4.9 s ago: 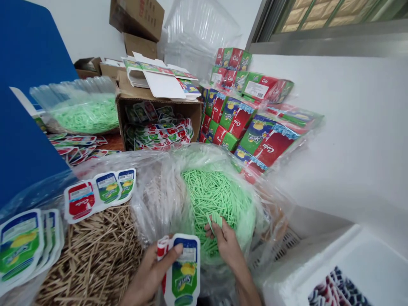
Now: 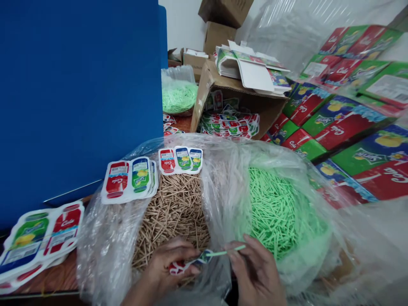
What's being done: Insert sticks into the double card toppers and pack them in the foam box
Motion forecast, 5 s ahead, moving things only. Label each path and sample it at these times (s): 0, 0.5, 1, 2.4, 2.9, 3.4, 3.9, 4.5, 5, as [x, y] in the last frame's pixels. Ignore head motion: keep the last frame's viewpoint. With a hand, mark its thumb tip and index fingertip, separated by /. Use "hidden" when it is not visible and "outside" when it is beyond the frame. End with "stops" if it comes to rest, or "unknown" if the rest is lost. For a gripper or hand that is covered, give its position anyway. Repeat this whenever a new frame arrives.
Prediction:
red and green double card topper: [189, 264] [181, 259] [152, 237] [125, 180] stops
red and green double card topper: [175, 160] [175, 160] [175, 160] [173, 161] [168, 159] [180, 227] [141, 240] [114, 244] [169, 266]
left hand: [200, 271]/[205, 257] [184, 269]/[189, 256] [138, 252]/[139, 218] [167, 157]/[164, 152] [164, 146]/[161, 142] [173, 214]/[169, 214] [132, 231]/[133, 232] [101, 237]/[100, 232] [159, 252]/[168, 252]
right hand: [232, 252]/[238, 240] [206, 256]/[200, 238] [169, 229]/[164, 229] [174, 213]/[168, 210] [213, 226]/[208, 221] [194, 221]/[190, 215] unknown

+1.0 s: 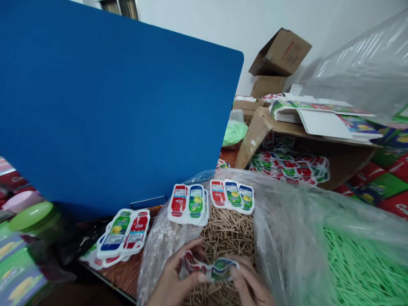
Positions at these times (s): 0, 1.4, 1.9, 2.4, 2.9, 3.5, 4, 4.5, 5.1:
red and green double card topper: [209, 269] [185, 199] stops
red and green double card topper: [225, 194] [225, 192] [222, 189] [236, 271] [197, 266] [179, 259] outside [230, 292] outside
left hand: [204, 278]/[201, 242] [222, 187]/[218, 181] [220, 177]/[217, 172] [236, 252]/[228, 249] [194, 253]/[191, 253] [176, 247]/[172, 242] [219, 290]/[227, 296] [227, 271]/[228, 280] outside
right hand: [232, 267]/[226, 264] [229, 250]/[222, 244] [275, 290]/[266, 279] [254, 271]/[246, 261] unknown

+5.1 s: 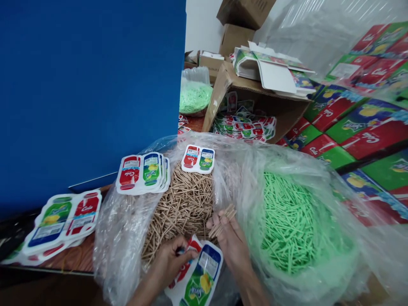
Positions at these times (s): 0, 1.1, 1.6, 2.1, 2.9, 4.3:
red and green double card topper: [194, 274] [191, 281] [188, 280] [189, 279] [188, 265] [228, 242]
bunch of brown sticks: [222, 221] [211, 238] [204, 240] [199, 252] hidden hidden
left hand: [195, 249]/[186, 258] [194, 259]/[192, 260] [190, 252]/[194, 255] [187, 255]/[196, 252] [184, 252]/[193, 242] [242, 239]/[232, 242]
right hand: [223, 217]/[217, 216] [212, 235]/[200, 240] [199, 241]/[186, 236] [198, 260]/[187, 238] [199, 265]/[186, 256] [286, 259]/[267, 237]

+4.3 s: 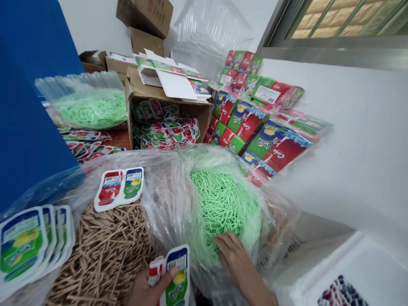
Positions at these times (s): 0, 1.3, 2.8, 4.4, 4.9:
red and green double card topper: [169, 277] [159, 296] [160, 294] [222, 224] [215, 258]
left hand: [180, 265]/[177, 271] [169, 277]/[167, 281] [174, 278]/[166, 276] [227, 217]/[228, 222] [221, 247]/[218, 253]
right hand: [225, 249]/[209, 239] [224, 245]/[215, 243] [215, 223]/[212, 217] [227, 214]/[225, 213] [227, 216]/[221, 214]

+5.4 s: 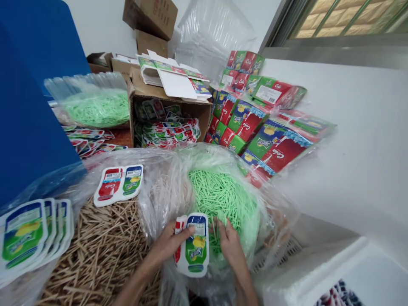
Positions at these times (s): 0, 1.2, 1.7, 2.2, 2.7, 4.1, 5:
red and green double card topper: [191, 244] [198, 250] [204, 251] [212, 254] [209, 253] [122, 275] outside
bunch of green sticks: [223, 221] [231, 221] [248, 223] [225, 225] [229, 228] hidden hidden
left hand: [197, 227]/[197, 232] [207, 244]/[200, 245] [206, 249]/[197, 250] [211, 251]/[209, 259] [208, 250]/[208, 255] [114, 277]/[115, 271] outside
right hand: [217, 219]/[215, 220] [227, 219]/[222, 218] [242, 217]/[236, 214] [217, 214]/[213, 217] [228, 220]/[223, 221] [126, 278]/[134, 254] outside

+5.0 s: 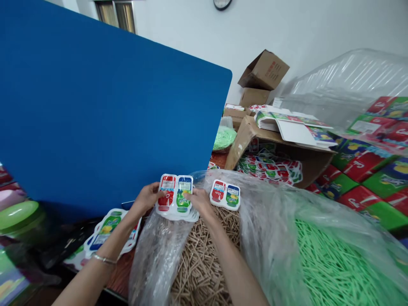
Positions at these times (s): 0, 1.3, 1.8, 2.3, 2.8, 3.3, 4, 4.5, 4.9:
red and green double card topper: [225, 195] [225, 195] [221, 190] [231, 258] [194, 256] [191, 260] [183, 264] [234, 305] [225, 282]
left hand: [173, 191]/[169, 189] [217, 186]/[214, 182] [218, 181]/[215, 178] [217, 238]/[215, 239] [190, 243]/[186, 245] [186, 246]/[184, 244] [177, 246]/[173, 243] [228, 270]/[233, 255] [220, 258]/[223, 269]
right hand: [184, 189]/[185, 193] [262, 257]/[254, 252] [258, 257]/[250, 253] [253, 276]/[250, 262] outside outside outside unknown

